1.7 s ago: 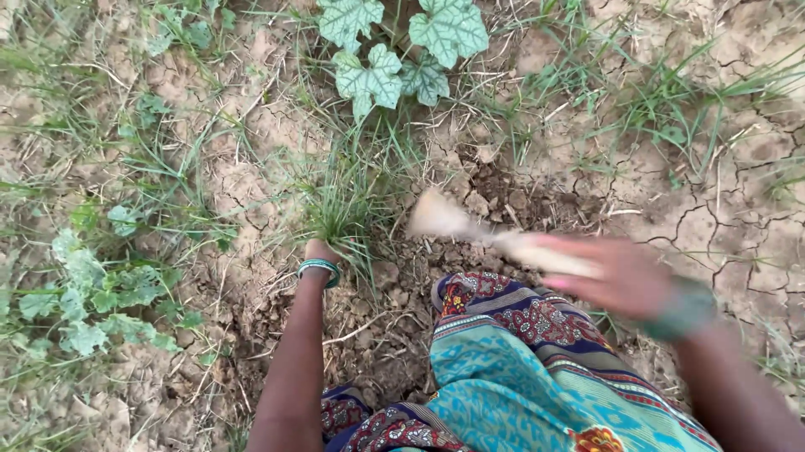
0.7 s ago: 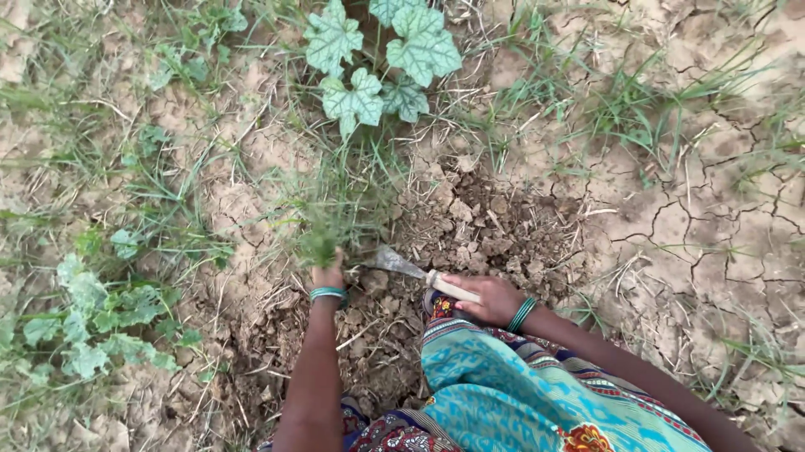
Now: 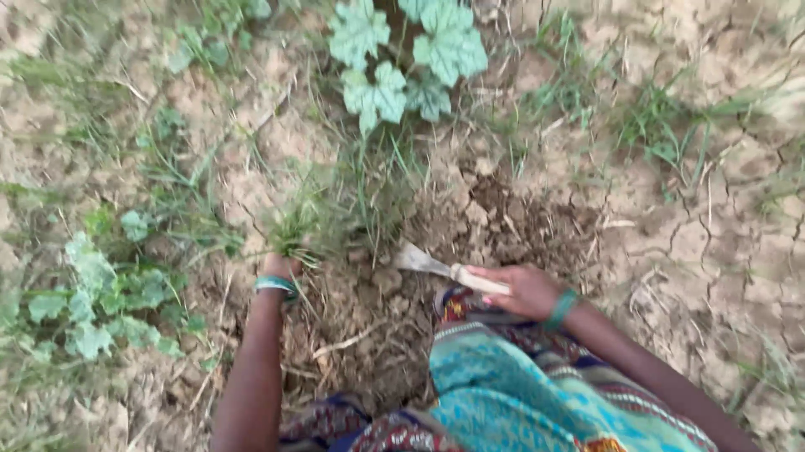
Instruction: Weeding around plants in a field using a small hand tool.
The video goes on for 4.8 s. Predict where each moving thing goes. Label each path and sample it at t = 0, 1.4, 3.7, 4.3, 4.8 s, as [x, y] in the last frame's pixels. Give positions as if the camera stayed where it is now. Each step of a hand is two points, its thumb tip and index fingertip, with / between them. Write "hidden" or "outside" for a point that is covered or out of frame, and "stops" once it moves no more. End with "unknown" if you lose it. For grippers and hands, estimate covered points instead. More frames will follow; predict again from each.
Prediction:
small weeding tool with wooden handle: [453, 272] [440, 238] [425, 204] [426, 233] [443, 234]
bunch of green grass weeds: [289, 229] [290, 189] [338, 194] [381, 203] [340, 206]
left hand: [314, 253]/[307, 239] [315, 210]/[320, 217] [344, 229]/[341, 225] [363, 218]/[363, 211] [327, 216]/[332, 211]
right hand: [487, 299]/[470, 265] [468, 275]/[453, 238] [456, 230]/[453, 201] [448, 261]/[436, 227] [474, 269]/[457, 228]

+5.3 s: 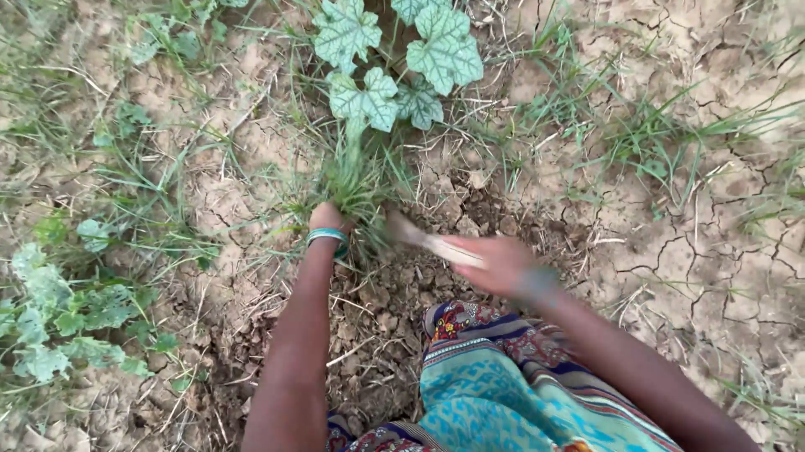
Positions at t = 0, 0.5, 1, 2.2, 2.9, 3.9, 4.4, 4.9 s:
small weeding tool with wooden handle: [433, 242] [428, 251] [438, 261] [388, 248] [391, 253] [351, 247] [360, 252] [361, 223]
bunch of green grass weeds: [348, 191] [372, 200] [410, 224] [332, 222] [348, 269] [303, 202] [249, 245] [253, 190]
left hand: [352, 217]/[338, 212] [353, 222]/[350, 220] [395, 260]/[392, 247] [307, 234]/[309, 215] [315, 252]/[321, 251] [283, 218]/[282, 212] [255, 262]/[259, 260] [258, 215]/[246, 210]
right hand: [466, 282]/[452, 243] [451, 281]/[440, 244] [454, 288]/[444, 252] [410, 273]/[401, 237] [426, 285]/[419, 247] [381, 273]/[361, 234] [396, 284]/[374, 246] [383, 260]/[368, 220]

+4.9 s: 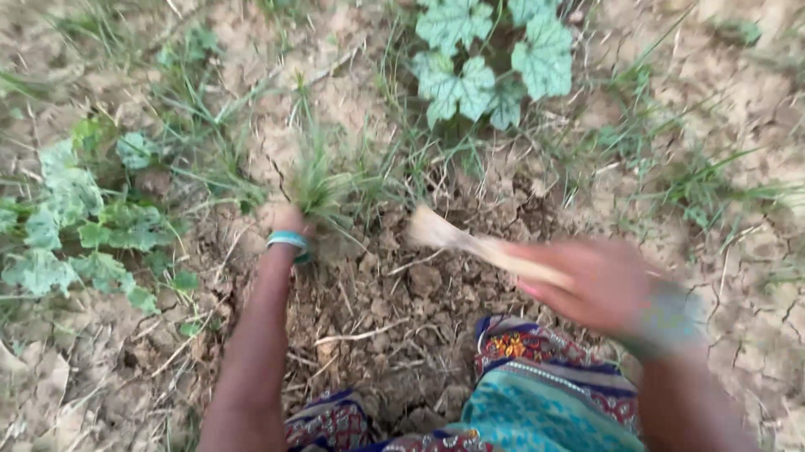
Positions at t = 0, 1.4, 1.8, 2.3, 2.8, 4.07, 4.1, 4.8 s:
small weeding tool with wooden handle: [484, 249] [496, 262] [398, 214] [417, 258] [405, 231] [573, 240] [594, 232] [480, 259]
bunch of green grass weeds: [314, 188] [271, 169] [366, 166] [345, 183] [340, 184] [342, 187] [342, 186] [424, 181]
left hand: [315, 213]/[303, 206] [310, 197]/[304, 196] [353, 196]/[341, 186] [348, 201]/[347, 195] [346, 210]/[341, 209] [368, 208]/[362, 210] [370, 208]/[361, 208] [414, 207]/[403, 199]
right hand: [505, 288]/[489, 247] [534, 319]/[504, 264] [408, 248]/[400, 216] [434, 301]/[426, 266] [427, 263]/[415, 229] [604, 288]/[600, 242] [614, 285]/[610, 239] [496, 293]/[494, 257]

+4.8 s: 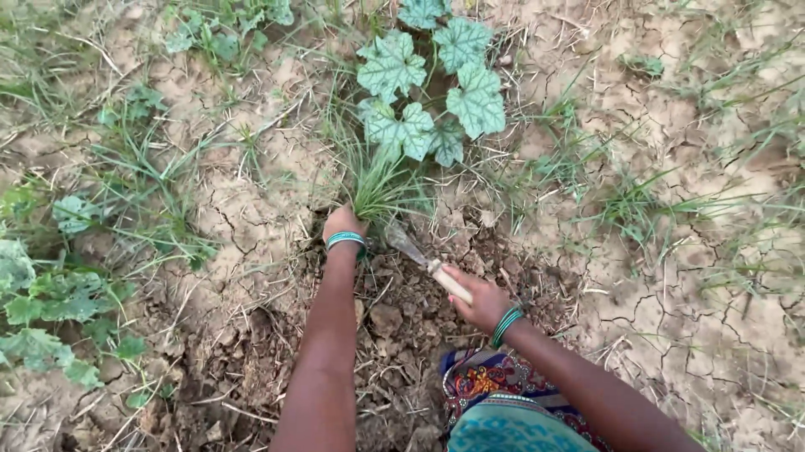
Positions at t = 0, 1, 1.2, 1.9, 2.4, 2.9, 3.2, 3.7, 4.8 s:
small weeding tool with wooden handle: [431, 266] [436, 236] [434, 260] [549, 230] [481, 218] [488, 224] [503, 228] [553, 233] [466, 228]
bunch of green grass weeds: [374, 192] [345, 194] [295, 223] [323, 233] [460, 197] [438, 201] [451, 284] [361, 211] [408, 175]
left hand: [366, 219]/[354, 212] [336, 208]/[345, 204] [334, 232]/[342, 231] [355, 248]/[344, 244] [424, 202]/[423, 200] [403, 209]/[406, 205] [415, 268]/[420, 263] [380, 230]/[371, 225] [391, 194]/[388, 181]
right hand: [450, 299]/[445, 263] [460, 270]/[450, 237] [458, 288]/[447, 252] [572, 275]/[563, 232] [491, 244]/[488, 209] [508, 254]/[502, 219] [523, 260]/[518, 223] [575, 269]/[561, 223] [486, 258]/[476, 230]

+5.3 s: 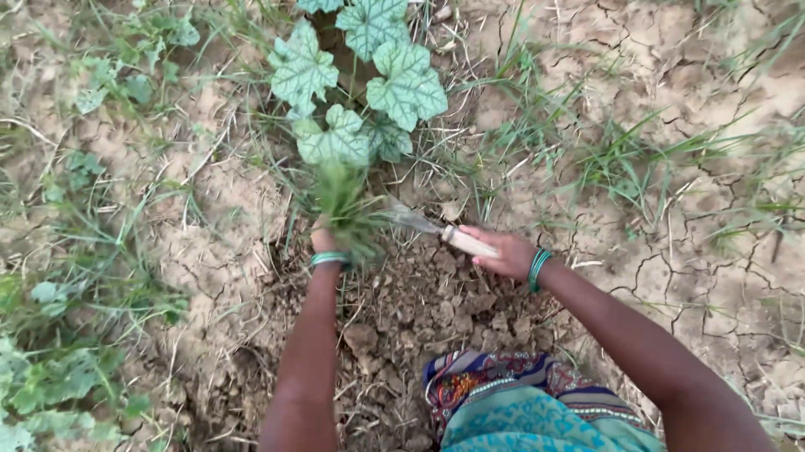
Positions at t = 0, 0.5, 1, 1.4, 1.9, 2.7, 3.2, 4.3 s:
small weeding tool with wooden handle: [445, 232] [451, 245] [440, 251] [442, 254] [569, 265] [518, 266] [506, 248] [531, 274]
bunch of green grass weeds: [342, 207] [284, 242] [368, 210] [365, 222] [377, 240] [361, 241] [366, 238] [352, 237]
left hand: [347, 220]/[342, 215] [322, 262]/[324, 250] [357, 237]/[347, 219] [371, 243]/[370, 232] [387, 270]/[381, 262] [378, 275]/[367, 270] [388, 267]/[380, 265] [404, 261]/[400, 252]
right hand: [474, 262]/[461, 228] [484, 274]/[469, 233] [469, 286]/[455, 242] [468, 288]/[456, 244] [592, 318]/[590, 271] [531, 305]/[539, 269] [537, 289]/[538, 257] [554, 323]/[553, 275]

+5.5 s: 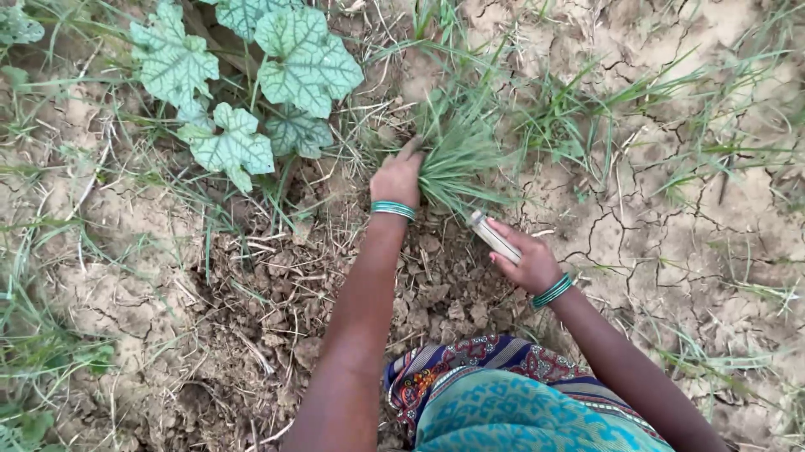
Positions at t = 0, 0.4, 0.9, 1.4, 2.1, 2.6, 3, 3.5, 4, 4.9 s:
small weeding tool with wooden handle: [475, 218] [491, 226] [586, 243] [452, 212] [463, 219] [477, 210] [601, 274] [578, 240] [551, 234] [566, 249]
bunch of green grass weeds: [453, 161] [462, 226] [343, 221] [394, 179] [438, 241] [413, 245] [407, 254] [385, 190] [508, 168] [453, 193]
left hand: [409, 172]/[419, 162] [414, 218]/[427, 209] [373, 245]/[357, 238] [368, 200]/[373, 180] [393, 240]/[405, 225] [381, 266]/[391, 246] [386, 276]/[388, 258] [392, 233]/[387, 226] [485, 191]/[478, 163] [455, 232]/[440, 221]
right hand: [490, 258]/[491, 220] [500, 260]/[502, 224] [605, 298]/[609, 248] [469, 246]/[466, 211] [478, 254]/[477, 225] [487, 256]/[491, 213] [623, 321]/[631, 272] [591, 289]/[602, 251] [558, 275]/[574, 241] [568, 291]/[581, 261]

